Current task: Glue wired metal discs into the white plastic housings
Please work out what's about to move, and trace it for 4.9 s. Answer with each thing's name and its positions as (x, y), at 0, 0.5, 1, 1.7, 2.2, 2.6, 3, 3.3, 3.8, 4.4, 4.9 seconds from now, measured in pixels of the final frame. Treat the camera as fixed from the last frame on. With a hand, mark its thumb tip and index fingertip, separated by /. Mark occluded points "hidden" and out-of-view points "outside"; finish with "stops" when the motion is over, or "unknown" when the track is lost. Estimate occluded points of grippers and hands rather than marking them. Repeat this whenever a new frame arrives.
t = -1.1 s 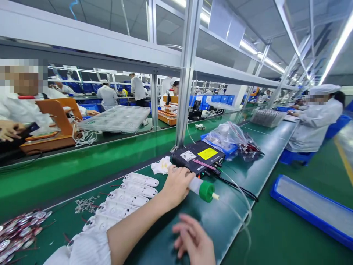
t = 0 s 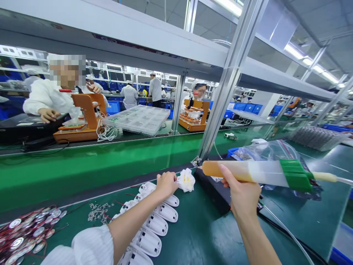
large glue syringe with green cap: (257, 173) (234, 173) (192, 177) (189, 177) (190, 177) (190, 177) (189, 177) (189, 176) (191, 176) (191, 176) (202, 179)
left hand: (178, 182)/(174, 180) (145, 190)/(150, 183) (148, 191)/(152, 184) (148, 192)/(152, 185) (148, 192)/(152, 185) (148, 192)/(152, 185) (148, 191)/(152, 185) (148, 192)/(152, 185) (147, 191)/(152, 185) (148, 192)/(151, 185) (146, 192)/(150, 182)
right hand: (218, 167)/(223, 169) (209, 163)/(210, 167) (169, 178)/(173, 184) (166, 179)/(171, 186) (166, 179)/(172, 186) (166, 179)/(173, 185) (165, 179)/(171, 186) (167, 178)/(172, 186) (168, 178)/(175, 185) (169, 178)/(174, 187) (183, 175)/(187, 180)

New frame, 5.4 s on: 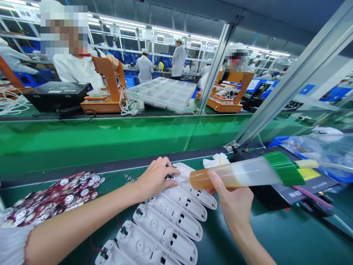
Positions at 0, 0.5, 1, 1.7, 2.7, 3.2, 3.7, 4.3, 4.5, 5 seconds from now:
large glue syringe with green cap: (245, 174) (241, 172) (245, 170) (246, 172) (235, 178) (229, 177) (234, 174) (234, 177) (237, 175) (245, 183)
left hand: (175, 183)/(180, 173) (175, 183)/(181, 174) (175, 183)/(180, 174) (175, 183)/(180, 174) (165, 192)/(171, 181) (165, 193)/(171, 182) (165, 192)/(171, 182) (165, 193)/(171, 182) (165, 193)/(170, 181) (160, 203)/(167, 186)
right hand: (210, 171)/(212, 182) (210, 170)/(211, 179) (213, 169)/(215, 181) (213, 168)/(213, 179) (200, 176)/(202, 185) (198, 177)/(200, 188) (202, 176)/(204, 190) (199, 177)/(203, 187) (203, 176)/(205, 187) (213, 181)/(215, 182)

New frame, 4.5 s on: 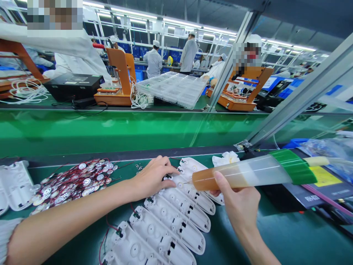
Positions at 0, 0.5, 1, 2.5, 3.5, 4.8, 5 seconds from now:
large glue syringe with green cap: (253, 172) (261, 180) (243, 182) (247, 180) (251, 198) (244, 192) (243, 196)
left hand: (174, 184)/(179, 174) (170, 194)/(176, 178) (165, 197)/(171, 185) (164, 196)/(172, 184) (157, 213)/(166, 197) stops
right hand: (215, 171)/(216, 182) (227, 176)/(226, 178) (205, 180)/(208, 190) (205, 180)/(210, 189) (205, 197)/(211, 199) (197, 196)/(207, 196) (195, 195)/(201, 197)

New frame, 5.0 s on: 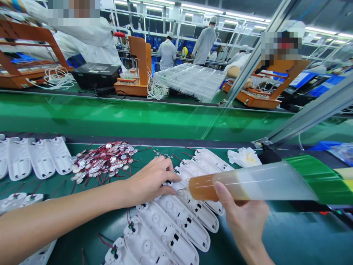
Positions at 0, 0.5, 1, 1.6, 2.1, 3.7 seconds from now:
large glue syringe with green cap: (268, 183) (270, 181) (263, 189) (253, 199) (255, 197) hidden
left hand: (173, 192)/(182, 182) (174, 192)/(181, 182) (163, 204)/(173, 190) (161, 207)/(170, 193) (160, 205)/(170, 193) (161, 213)/(167, 186)

